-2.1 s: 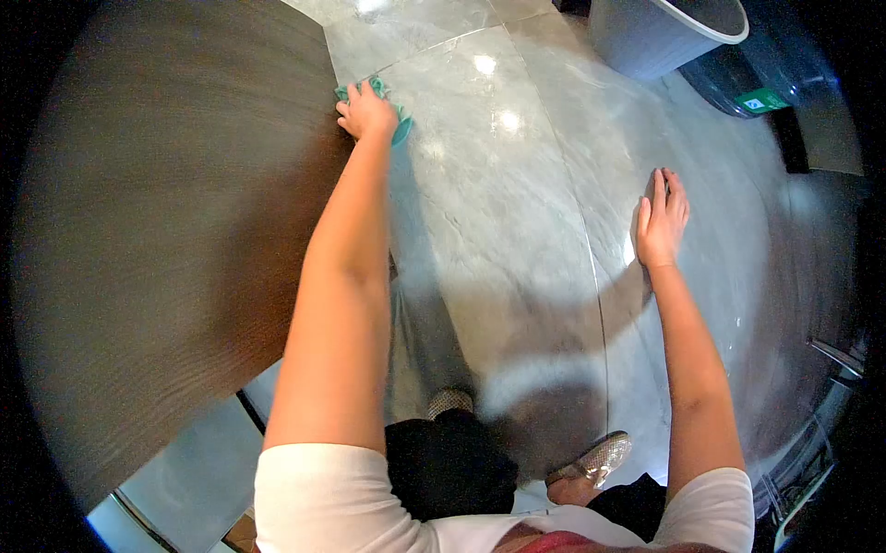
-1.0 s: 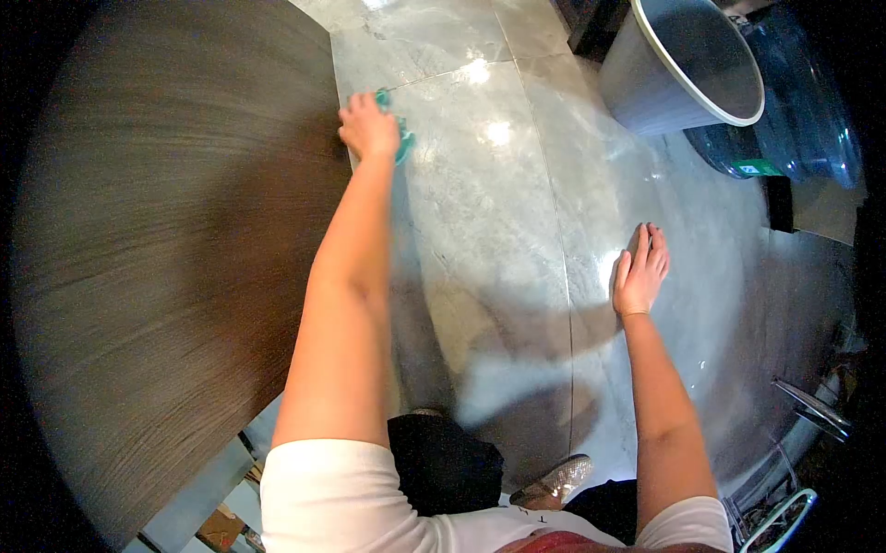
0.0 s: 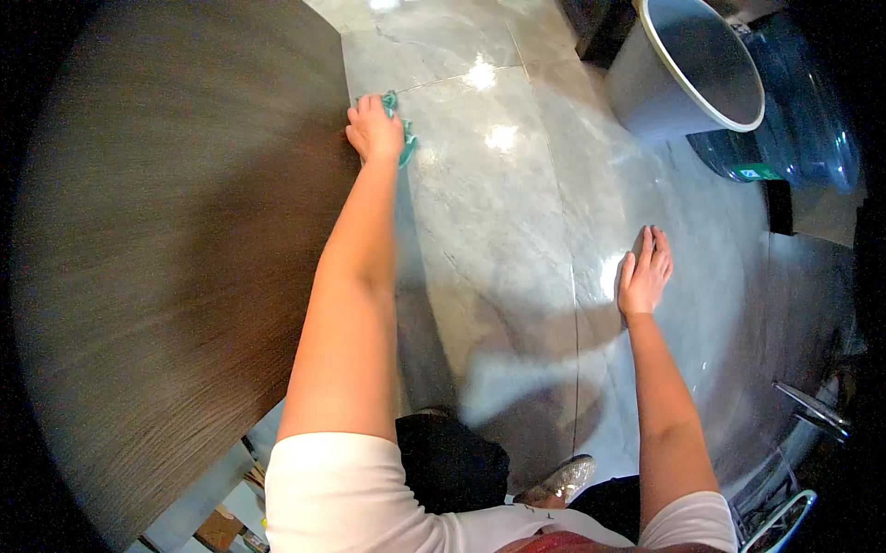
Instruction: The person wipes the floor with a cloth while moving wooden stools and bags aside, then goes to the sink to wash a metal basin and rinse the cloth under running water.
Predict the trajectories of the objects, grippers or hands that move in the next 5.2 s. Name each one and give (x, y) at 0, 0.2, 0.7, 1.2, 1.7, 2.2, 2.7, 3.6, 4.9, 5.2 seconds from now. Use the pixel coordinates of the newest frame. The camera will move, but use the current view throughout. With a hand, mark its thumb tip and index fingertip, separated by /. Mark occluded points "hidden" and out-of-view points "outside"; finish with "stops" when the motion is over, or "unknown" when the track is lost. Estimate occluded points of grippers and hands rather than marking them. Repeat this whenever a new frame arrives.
green cleaning cloth: (395, 127) (443, 110) (398, 109) (622, 204) (585, 342) (675, 378) (621, 350) (716, 333) (712, 307) (751, 217)
left hand: (402, 115)/(387, 98) (442, 100)/(426, 86) (399, 92)/(375, 83) (626, 238)/(634, 204) (525, 287)/(525, 251) (486, 336)/(491, 302) (461, 333)/(468, 303) (513, 314)/(520, 277) (641, 305)/(667, 222) (634, 297)/(660, 217)
right hand: (633, 256)/(651, 230) (632, 256)/(650, 231) (632, 257)/(649, 232) (633, 264)/(648, 240) (581, 326)/(611, 305) (662, 373)/(681, 364) (612, 364)/(622, 346) (709, 327)/(727, 324) (695, 321)/(707, 296) (747, 200)/(756, 186)

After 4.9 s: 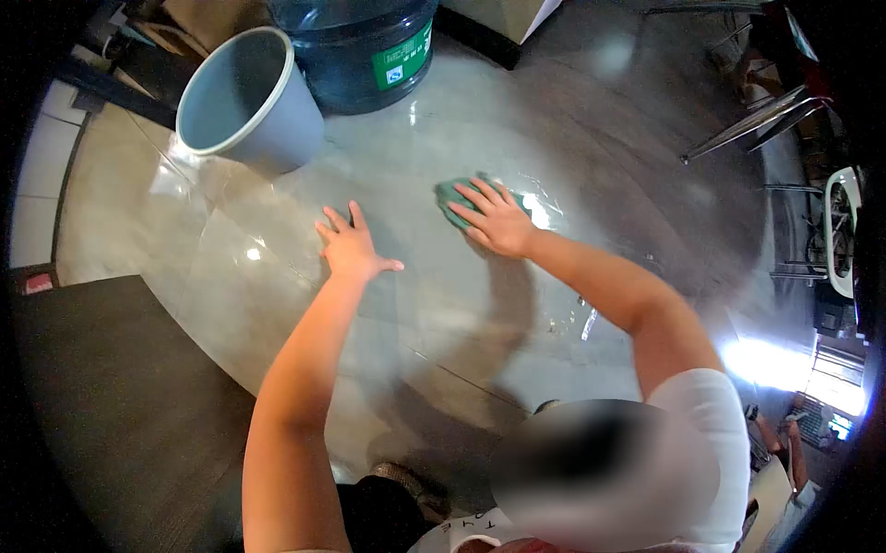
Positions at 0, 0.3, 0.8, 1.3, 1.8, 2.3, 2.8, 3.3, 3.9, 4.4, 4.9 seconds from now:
green cleaning cloth: (473, 202) (461, 95) (518, 102) (502, 84) (504, 92) (501, 81) (509, 100) (565, 111) (464, 206) (601, 163) (673, 227)
right hand: (470, 229)/(456, 201) (436, 92)/(440, 71) (506, 109)/(499, 88) (498, 93)/(483, 75) (500, 96)/(485, 81) (500, 92)/(482, 77) (510, 110)/(491, 93) (562, 115)/(556, 99) (461, 239)/(450, 215) (582, 178)/(596, 162) (657, 236)/(663, 221)

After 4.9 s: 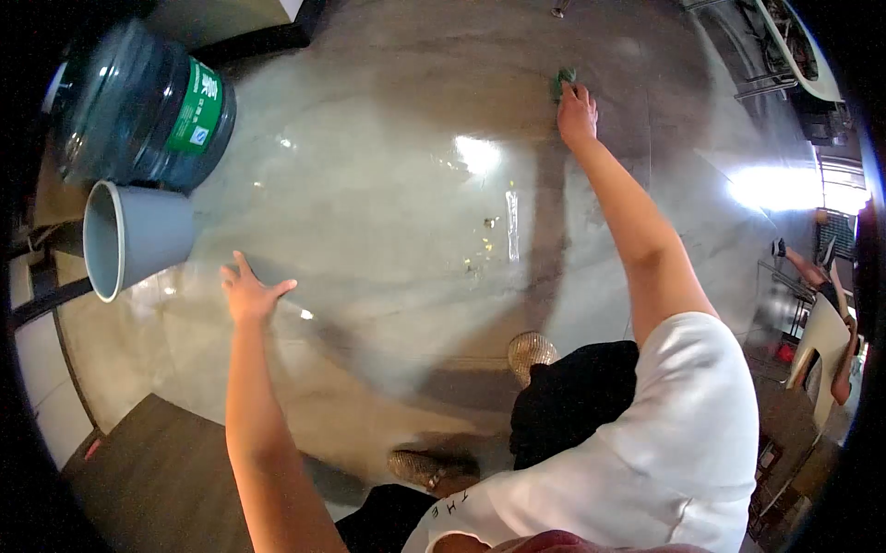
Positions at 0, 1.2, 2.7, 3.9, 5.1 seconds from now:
green cleaning cloth: (566, 87) (404, 311) (411, 314) (560, 162) (408, 334)
left hand: (289, 288)/(230, 254) (352, 479)/(321, 452) (362, 482)/(334, 450) (363, 519)/(330, 487) outside
right hand: (551, 107)/(551, 87) (406, 333)/(388, 338) (431, 329)/(407, 323) (567, 178)/(554, 158) (437, 334)/(408, 344)

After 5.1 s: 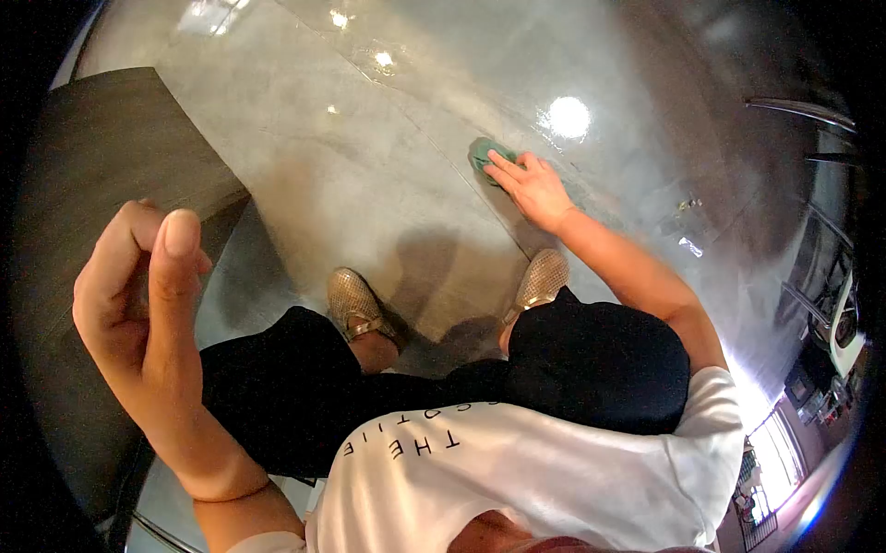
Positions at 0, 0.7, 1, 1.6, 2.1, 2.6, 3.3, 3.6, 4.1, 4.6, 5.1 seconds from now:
green cleaning cloth: (493, 160) (546, 118) (509, 181) (503, 180) (465, 120) (435, 224) (626, 147) (624, 146) (395, 295) (661, 153) (422, 125)
left hand: (183, 211)/(181, 270) (254, 204)/(230, 254) (266, 186)/(243, 222) (300, 169)/(276, 188) (329, 182)/(312, 176) (332, 169)/(314, 170) (303, 184)/(292, 175) (302, 209)/(293, 196) (303, 240)/(291, 220) (302, 239)/(292, 205) (381, 155)/(380, 133)
right hand: (514, 183)/(487, 167) (563, 141)/(552, 121) (527, 206)/(511, 194) (525, 196)/(507, 180) (488, 138)/(471, 122) (457, 238)/(439, 231) (631, 161)/(635, 140) (619, 160)/(624, 139) (400, 298)/(385, 303) (658, 166)/(668, 152) (430, 160)/(410, 152)

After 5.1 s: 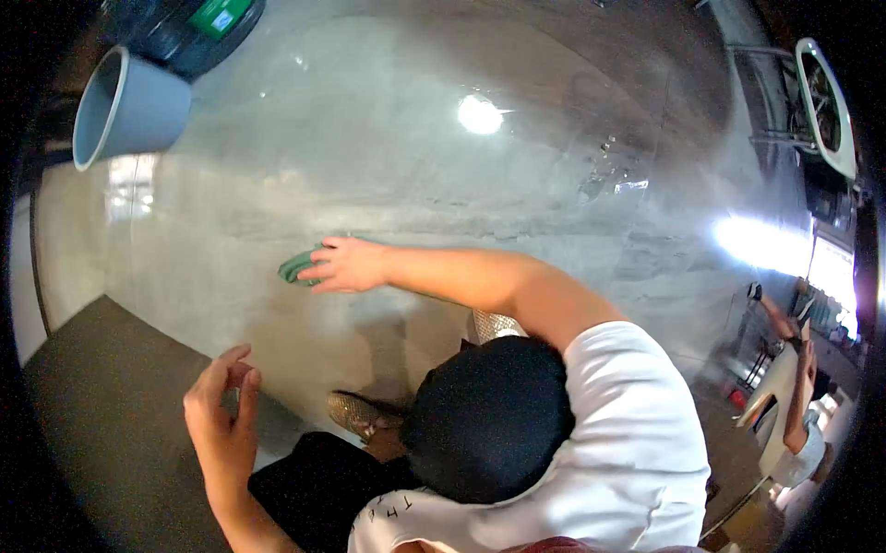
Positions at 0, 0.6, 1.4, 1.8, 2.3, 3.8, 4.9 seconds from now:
green cleaning cloth: (307, 265) (584, 75) (502, 7) (581, 103) (592, 40) outside (605, 18)
left hand: (250, 372)/(243, 354) (276, 282)/(268, 258) (167, 361)/(153, 335) (250, 218)/(221, 191) (284, 187)/(246, 137) (297, 171)/(241, 136) (298, 187)/(243, 143)
right hand: (331, 288)/(311, 293) (565, 89)/(573, 72) (486, 26)/(504, 3) (572, 110)/(576, 90) (615, 68)/(579, 38) outside (589, 24)/(597, 18)

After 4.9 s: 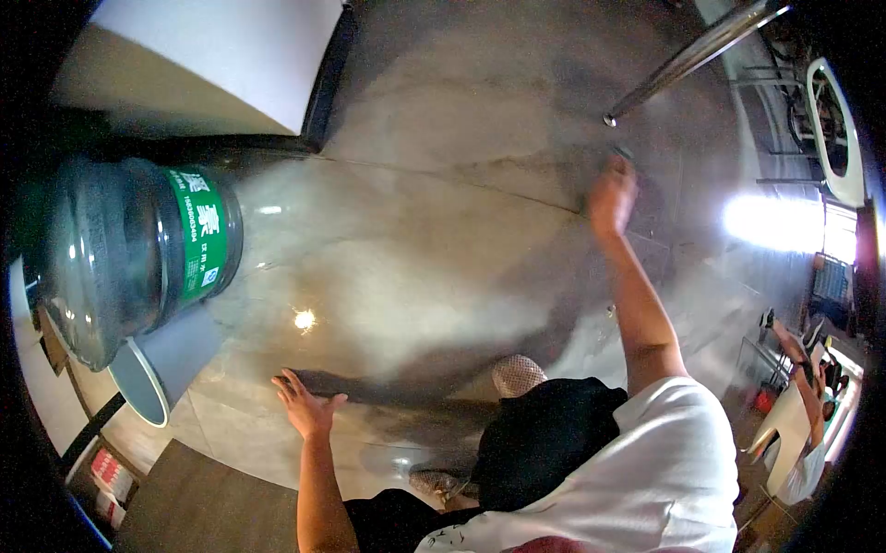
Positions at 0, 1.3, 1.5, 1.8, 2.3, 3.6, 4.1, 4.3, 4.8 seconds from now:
green cleaning cloth: (619, 163) (389, 89) (476, 62) (344, 56) (365, 105) (476, 114) (458, 121) (377, 64) (533, 15)
left hand: (343, 398)/(282, 369) (343, 397)/(281, 370) (342, 397)/(279, 370) (342, 399)/(280, 370) (341, 398)/(280, 369) (335, 387)/(275, 359) (367, 240)/(298, 192) stops
right hand: (600, 176)/(610, 161) (403, 107)/(395, 90) (462, 57)/(476, 42) (331, 30)/(339, 0) (349, 121)/(334, 99) (474, 145)/(470, 124) (465, 165)/(450, 137) (375, 79)/(359, 64) (511, 24)/(542, 14)

